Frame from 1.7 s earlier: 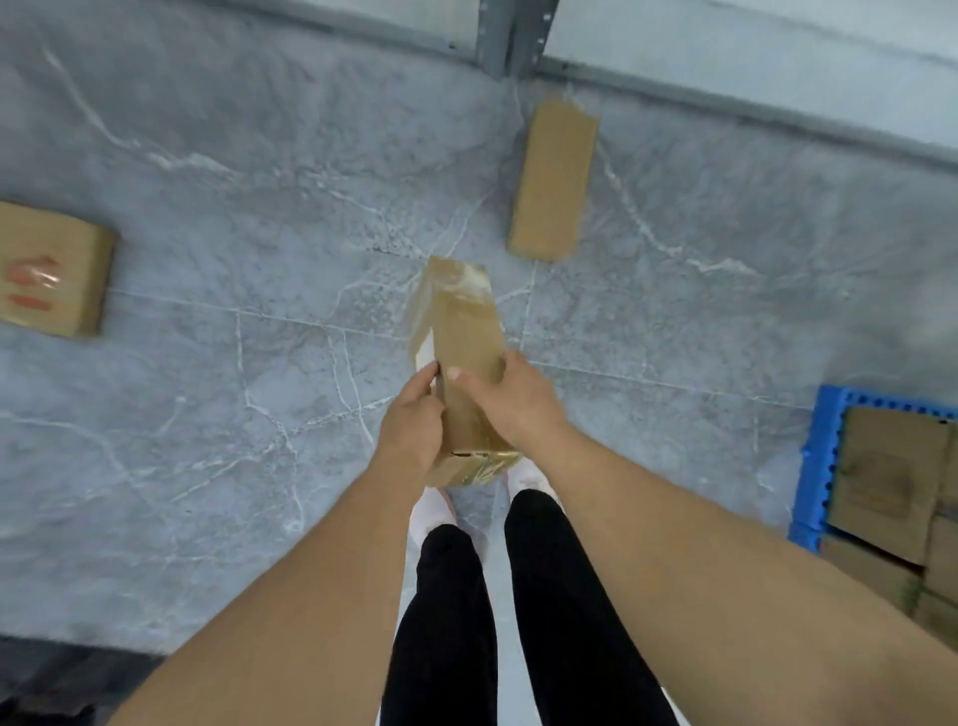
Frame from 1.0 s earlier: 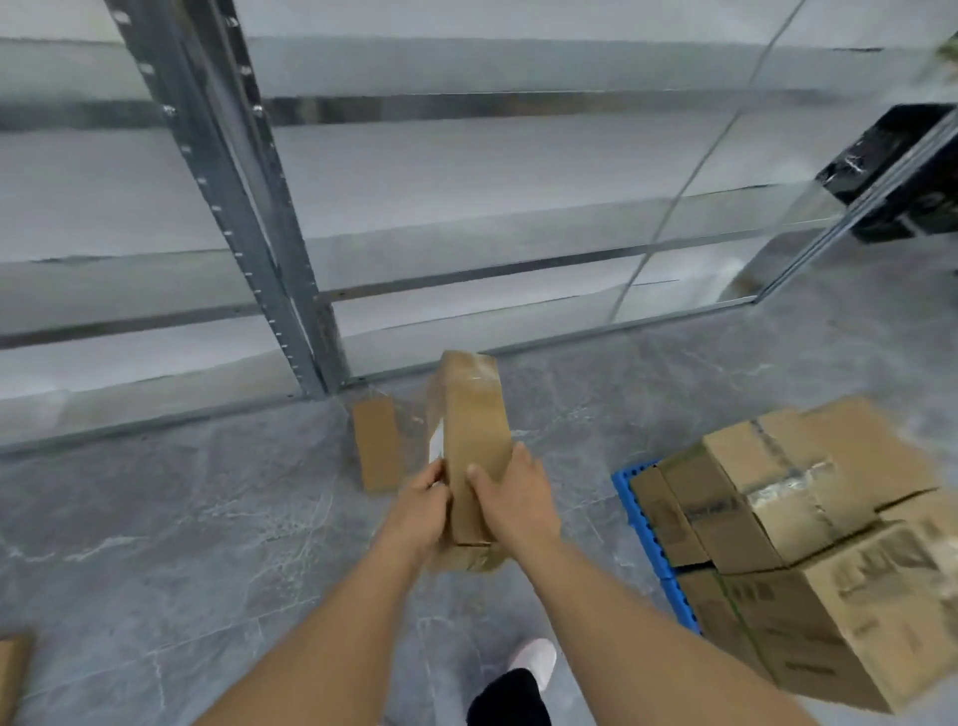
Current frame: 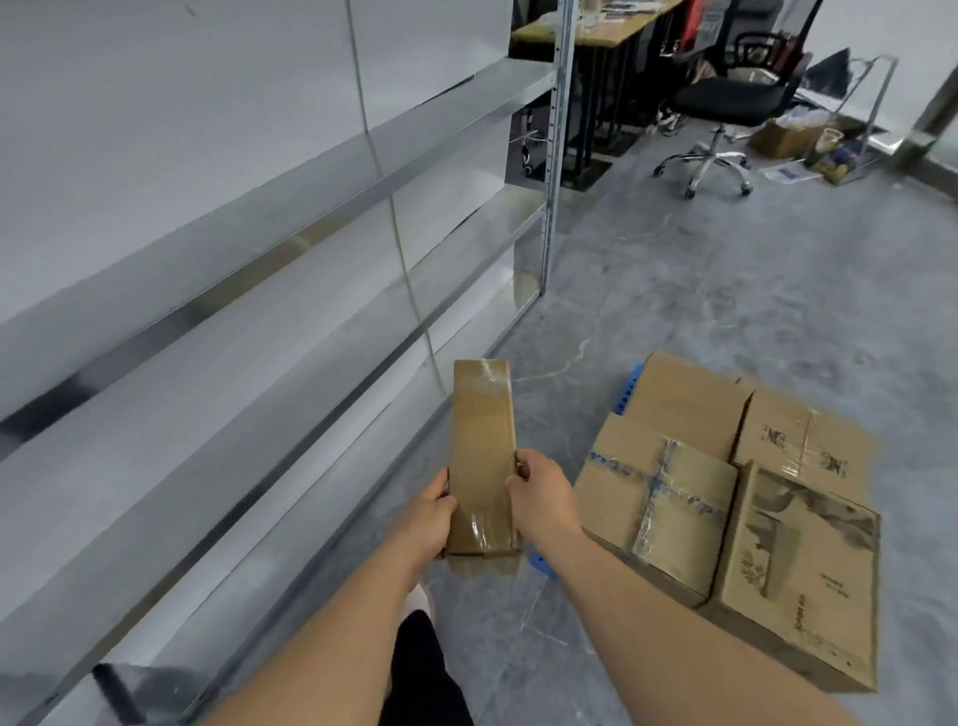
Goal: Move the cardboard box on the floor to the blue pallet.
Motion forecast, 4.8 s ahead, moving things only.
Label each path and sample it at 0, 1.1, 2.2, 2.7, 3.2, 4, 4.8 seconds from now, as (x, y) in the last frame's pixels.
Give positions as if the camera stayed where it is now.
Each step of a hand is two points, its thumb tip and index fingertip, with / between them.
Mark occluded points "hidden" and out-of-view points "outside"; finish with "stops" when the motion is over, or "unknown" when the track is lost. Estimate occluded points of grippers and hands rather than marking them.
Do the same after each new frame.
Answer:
narrow taped cardboard box: (484, 461) (592, 257) (730, 296) (717, 366) (708, 376) (708, 367) (708, 367)
left hand: (451, 493)/(464, 453) (568, 253)/(580, 248) (701, 280)/(721, 291) (691, 345)/(707, 357) (684, 356)/(701, 365) (727, 270)/(727, 267) (619, 210)/(601, 203)
right hand: (519, 478)/(505, 467) (597, 269)/(597, 266) (715, 294)/(720, 292) (703, 365)/(697, 364) (698, 366)/(694, 372) (744, 285)/(736, 305) (651, 224)/(652, 239)

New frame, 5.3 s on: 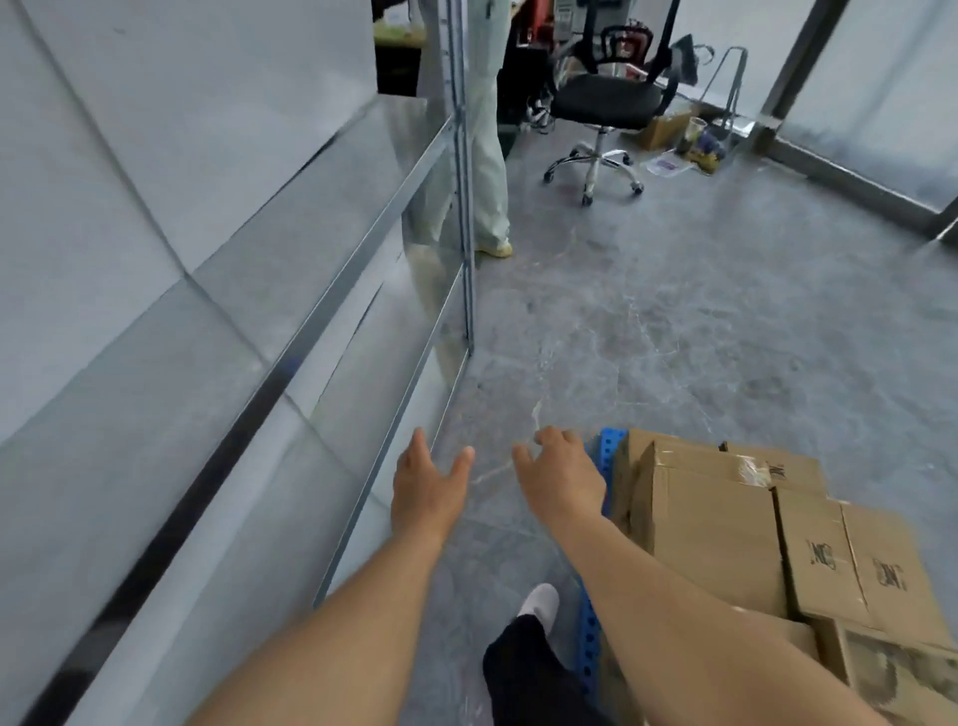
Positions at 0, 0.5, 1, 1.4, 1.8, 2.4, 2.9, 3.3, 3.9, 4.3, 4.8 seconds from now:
left hand: (465, 446)/(414, 425) (302, 683)/(227, 687) outside unknown
right hand: (522, 439)/(538, 440) (360, 616)/(387, 586) outside outside unknown

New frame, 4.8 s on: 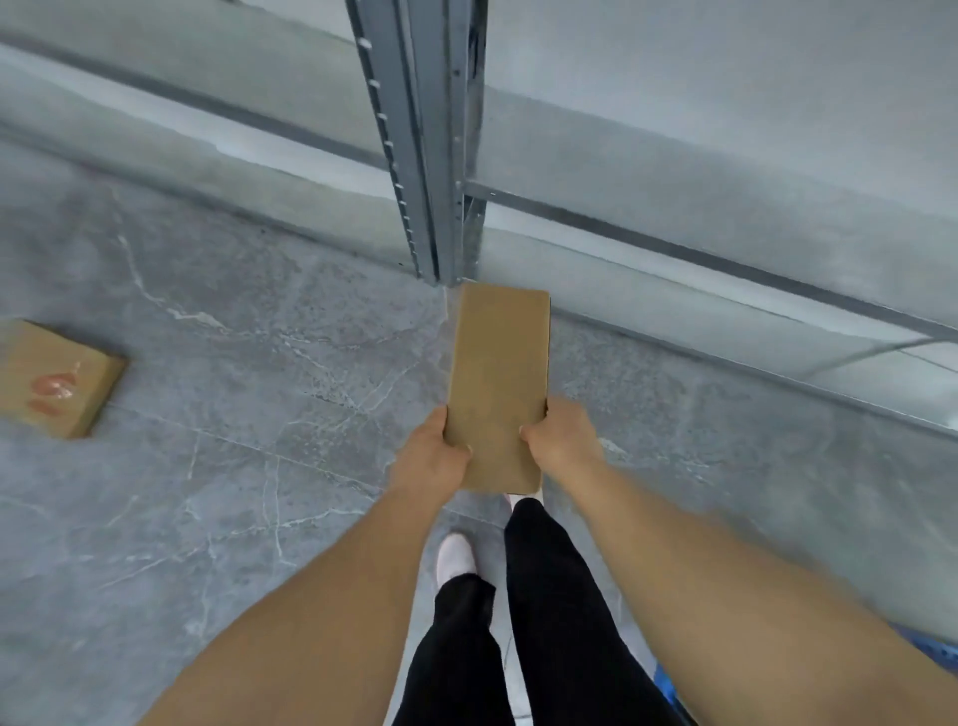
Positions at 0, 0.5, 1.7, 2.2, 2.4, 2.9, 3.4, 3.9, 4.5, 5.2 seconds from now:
plain oblong cardboard box: (498, 386) (706, 406) outside outside outside outside outside outside outside outside
left hand: (463, 443)/(462, 410) (633, 462)/(650, 403) outside outside outside outside outside outside outside outside
right hand: (534, 422)/(535, 416) (752, 488)/(740, 474) outside outside outside outside outside outside outside outside

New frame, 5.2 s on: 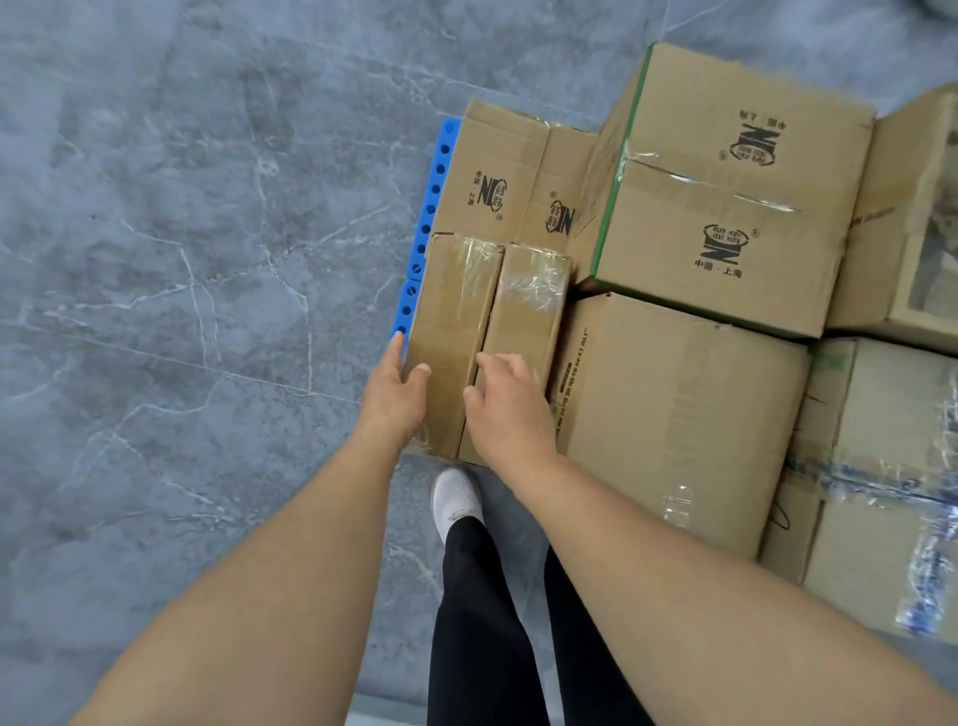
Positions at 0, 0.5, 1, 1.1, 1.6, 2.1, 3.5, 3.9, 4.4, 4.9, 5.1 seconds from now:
left hand: (420, 361)/(394, 330) (377, 436)/(313, 397) outside outside unknown
right hand: (475, 380)/(478, 355) (526, 429)/(520, 386) outside outside unknown

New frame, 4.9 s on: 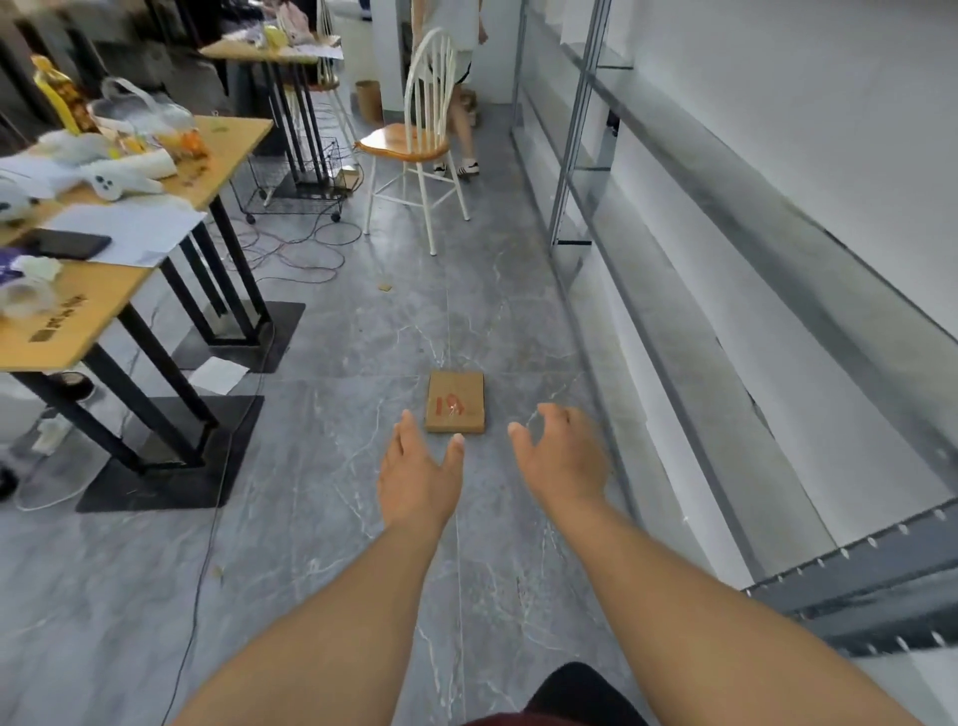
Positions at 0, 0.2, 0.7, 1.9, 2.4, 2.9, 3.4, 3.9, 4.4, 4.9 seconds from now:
square cardboard box with red heart print: (455, 401) (455, 401) (455, 401) (455, 401) (455, 401) (455, 397) (470, 336) (510, 283) (571, 310) (653, 475)
left hand: (455, 433)/(401, 407) (439, 387)/(388, 368) (448, 274)/(413, 260) (429, 332)/(408, 326) (441, 393)/(419, 388) (444, 403)/(433, 405) (451, 338)/(443, 335) (464, 281)/(476, 269) (514, 300)/(529, 283) (570, 425)/(610, 415)
right hand: (516, 420)/(543, 402) (491, 380)/(515, 368) (488, 271)/(506, 271) (461, 327)/(478, 330) (464, 392)/(478, 395) (473, 405)/(484, 407) (484, 346)/(494, 352) (506, 306)/(522, 307) (548, 341)/(577, 345) (587, 518)/(633, 550)

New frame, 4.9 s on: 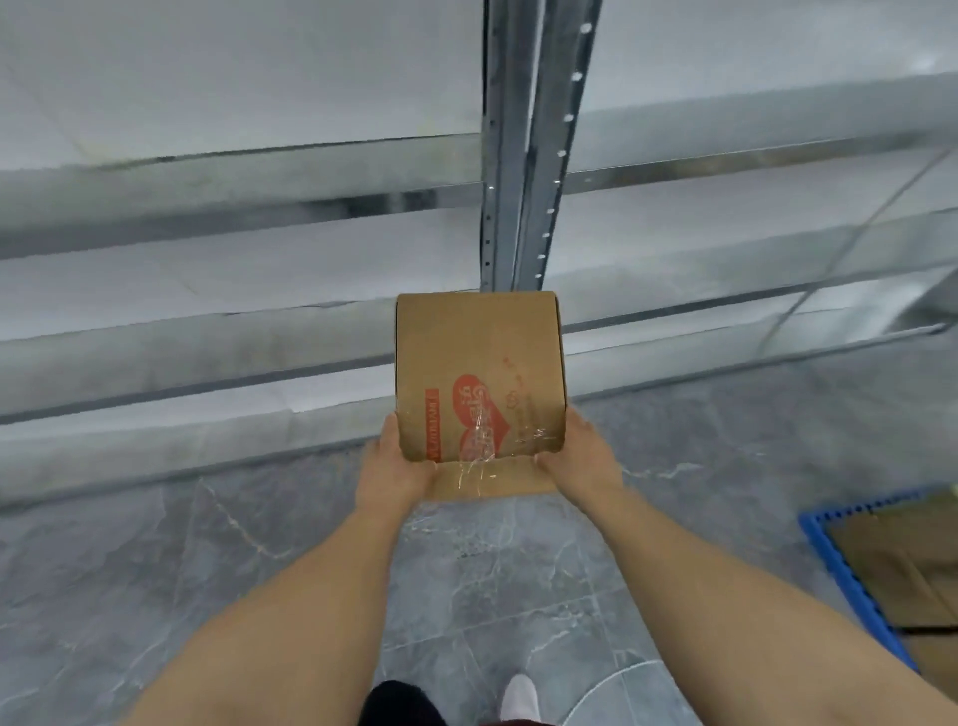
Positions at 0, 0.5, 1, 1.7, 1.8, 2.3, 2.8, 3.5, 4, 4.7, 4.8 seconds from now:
square cardboard box with red heart print: (481, 386) (714, 401) (928, 503) outside outside outside outside outside stops
left hand: (432, 465)/(413, 418) (624, 443)/(603, 371) (793, 491)/(792, 419) outside outside outside outside outside outside (880, 523)/(877, 492) (877, 524)/(875, 493)
right hand: (538, 453)/(556, 415) (739, 502)/(797, 479) (909, 621)/outside outside outside outside outside outside outside (956, 622)/(956, 630) (956, 623)/outside

